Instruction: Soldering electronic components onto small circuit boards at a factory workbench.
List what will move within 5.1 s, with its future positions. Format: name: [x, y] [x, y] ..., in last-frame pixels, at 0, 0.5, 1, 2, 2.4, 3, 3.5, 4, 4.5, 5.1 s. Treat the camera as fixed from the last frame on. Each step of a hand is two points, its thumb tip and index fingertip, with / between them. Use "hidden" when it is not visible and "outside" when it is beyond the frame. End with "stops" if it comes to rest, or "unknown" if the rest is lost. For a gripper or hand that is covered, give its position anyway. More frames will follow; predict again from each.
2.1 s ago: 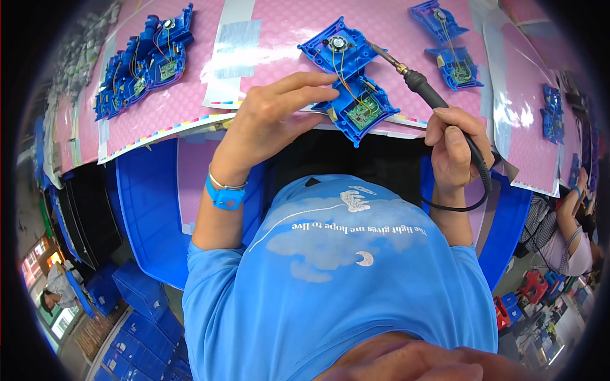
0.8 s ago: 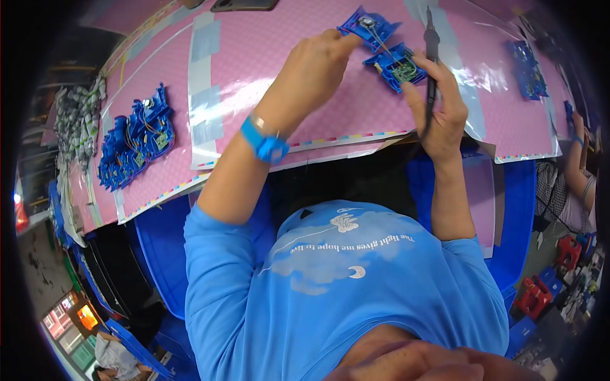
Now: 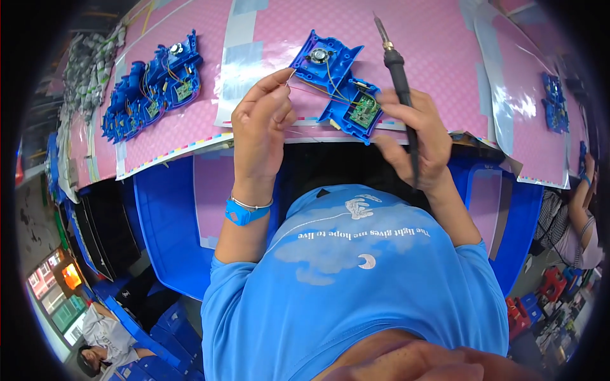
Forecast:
black soldering iron: [396, 67] [370, 94] [364, 94] [357, 88] [353, 87] [353, 87] [355, 85] [355, 87] stops
thin solder wire: [299, 90] hidden hidden hidden hidden hidden hidden [310, 100] stops
left hand: [283, 93]/[289, 71] [302, 77]/[289, 48] [307, 75]/[293, 48] [289, 82]/[274, 56] [292, 85]/[274, 56] [298, 79]/[277, 48] [299, 97]/[304, 85] [307, 92]/[306, 84] stops
right hand: [379, 134]/[386, 102] [402, 141]/[389, 120] [398, 135]/[384, 115] [396, 124]/[382, 110] [394, 123]/[378, 103] [393, 123]/[377, 105] [397, 124]/[379, 103] [396, 124]/[379, 103] [396, 125]/[379, 104] [399, 127]/[385, 111]

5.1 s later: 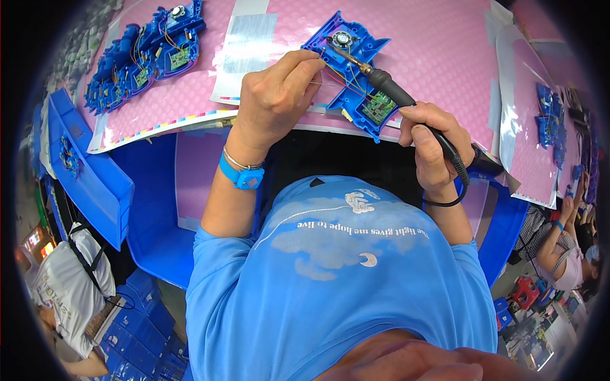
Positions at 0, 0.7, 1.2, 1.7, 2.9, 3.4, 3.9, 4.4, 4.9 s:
black soldering iron: [382, 82] [394, 84] [390, 81] [402, 82] [447, 90] [412, 42] [357, 30] [367, 40] [344, 48]
blue toy casing with circuit board: [357, 77] [357, 77] [357, 77] [357, 77] [234, 27] [180, 39] stops
blue toy casing with circuit board: [546, 115] [546, 115] [546, 115] [546, 115] [546, 115] [546, 115] [546, 115] [521, 100] [392, 48]
blue toy casing with circuit board: hidden hidden hidden hidden hidden [582, 177] [557, 123] [539, 115] [447, 72]
blue toy casing with circuit board: hidden hidden hidden hidden hidden [584, 195] [568, 161] [540, 122] [501, 84]
thin solder wire: [319, 84] hidden hidden [341, 78] hidden hidden hidden hidden hidden
left hand: [316, 74]/[322, 64] [328, 74]/[339, 60] [334, 75]/[339, 60] [333, 71]/[340, 59] [199, 32]/[216, 22] [328, 96]/[332, 65] [356, 94]/[355, 73] [365, 104]/[365, 84] [352, 126]/[353, 98]
right hand: [417, 130]/[405, 111] [428, 134]/[416, 107] [426, 128]/[412, 104] [435, 133]/[424, 107] [468, 143]/[465, 120] [386, 110]/[406, 72] [558, 111]/[567, 113] [537, 107]/[545, 96] [434, 57]/[444, 26]

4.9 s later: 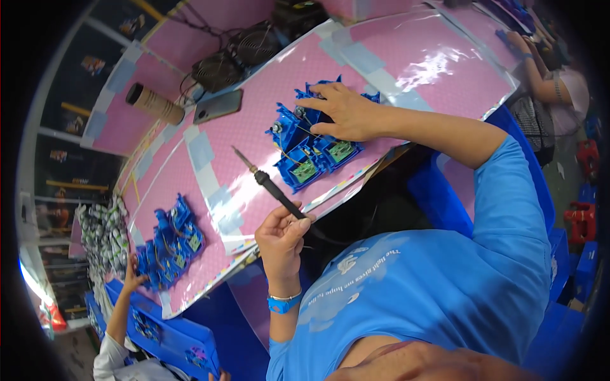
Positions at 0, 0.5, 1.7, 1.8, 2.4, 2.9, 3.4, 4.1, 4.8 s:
black soldering iron: [265, 181] [297, 153] [314, 163] [313, 163] [311, 144] [317, 181] [313, 184] [316, 176] [303, 184]
blue toy casing with circuit board: [294, 149] [268, 166] [294, 195] stops
blue toy casing with circuit board: [327, 130] [295, 134] stops
blue toy casing with circuit board: [351, 97] [308, 113] stops
thin solder wire: hidden [296, 223] [298, 226] [299, 225] hidden hidden [279, 205] stops
left hand: [306, 219]/[296, 202] [316, 227]/[303, 205] [294, 218]/[282, 196] [294, 218]/[282, 196] [253, 208]/[243, 193] [265, 198]/[251, 189] [266, 196]/[251, 188] [264, 197]/[244, 189] [263, 197]/[244, 189]
right hand: [320, 124]/[304, 99] [319, 195]/[295, 188] [334, 206]/[323, 187] [335, 207]/[323, 187] [338, 179]/[322, 169] [348, 200]/[331, 189] [342, 200]/[326, 192] [347, 195]/[333, 183] [331, 196]/[320, 188]

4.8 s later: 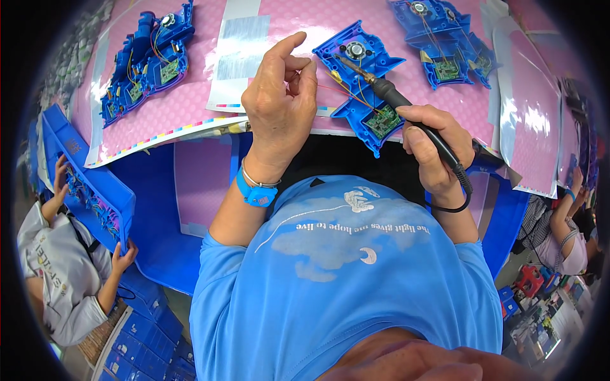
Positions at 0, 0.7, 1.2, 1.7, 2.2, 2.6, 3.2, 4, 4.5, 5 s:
black soldering iron: [386, 91] [388, 91] [391, 91] [386, 91] [390, 91] [394, 92] [403, 92] [405, 98] [400, 95] [412, 98]
thin solder wire: [326, 88] [324, 101] [322, 110] [325, 104] [324, 104] [324, 104] [316, 110] [343, 101] stops
left hand: [313, 63]/[303, 36] [300, 93]/[313, 73] [325, 84]/[329, 75] [323, 80]/[327, 78] [324, 83]/[327, 77] [323, 82]/[326, 78] [320, 85]/[330, 76] [345, 84]/[348, 73] stops
right hand: [407, 132]/[403, 113] [411, 133]/[406, 110] [416, 133]/[410, 107] [409, 131]/[403, 108] [413, 132]/[408, 108] [418, 135]/[413, 107] [426, 138]/[422, 112] [430, 142]/[423, 114] [427, 139]/[421, 112] [433, 144]/[429, 118]

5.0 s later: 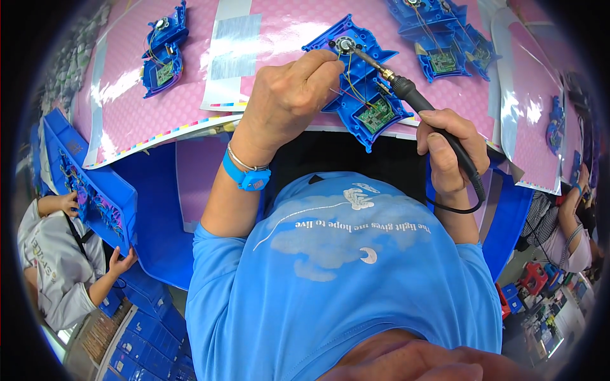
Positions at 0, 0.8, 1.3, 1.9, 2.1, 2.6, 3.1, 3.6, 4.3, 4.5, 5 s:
black soldering iron: [406, 90] [441, 86] [473, 98] [494, 76] [488, 68] [417, 62] [433, 68] [412, 99] [390, 92] [397, 94] [378, 85]
blue toy casing with circuit board: [359, 83] [357, 82] [228, 37] [178, 45] stops
blue toy casing with circuit board: [428, 33] [428, 33] [428, 33] [428, 34] [420, 38] [358, 80] stops
thin solder wire: [335, 91] hidden hidden hidden hidden [310, 105] hidden hidden hidden hidden hidden
left hand: [335, 79]/[338, 67] [328, 117]/[346, 98] [193, 49]/[208, 37] [399, 48]/[420, 40] [389, 53]/[411, 47] [336, 114]/[329, 84] [279, 68]/[276, 34] [308, 65]/[301, 31] [313, 65]/[311, 37] [315, 63]/[313, 34] [302, 64]/[295, 33]
right hand: [428, 137]/[424, 111] [463, 133]/[458, 103] [485, 145]/[485, 116] [486, 111]/[487, 90] [466, 101]/[473, 83] [401, 104]/[406, 85] [433, 123]/[429, 102] [431, 151]/[426, 129] [410, 140]/[403, 117] [417, 143]/[410, 120] [409, 128]/[396, 107]

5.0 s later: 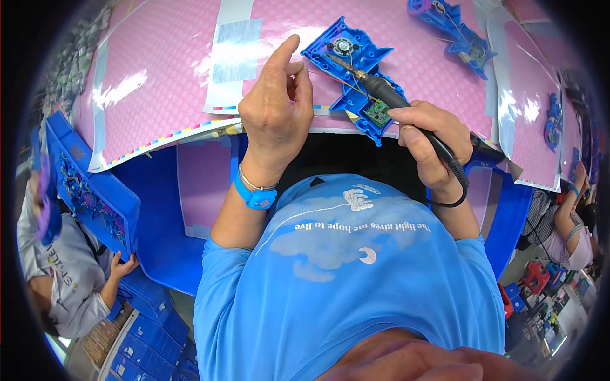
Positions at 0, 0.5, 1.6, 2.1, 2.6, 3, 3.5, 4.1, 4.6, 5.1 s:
black soldering iron: [376, 88] [375, 87] [376, 87] [378, 84] [379, 84] [379, 84] [384, 87] [404, 87] [399, 89] [393, 87]
thin solder wire: hidden hidden [322, 108] [323, 108] [322, 106] [322, 104] [319, 101] [335, 110] stops
left hand: [303, 68]/[296, 37] [308, 67]/[304, 33] [318, 81]/[319, 76] [315, 80]/[320, 76] [316, 81]/[318, 76] [317, 80]/[317, 76] [317, 81]/[317, 75] [328, 89]/[340, 79] [334, 83]/[342, 69] [336, 81]/[340, 69]

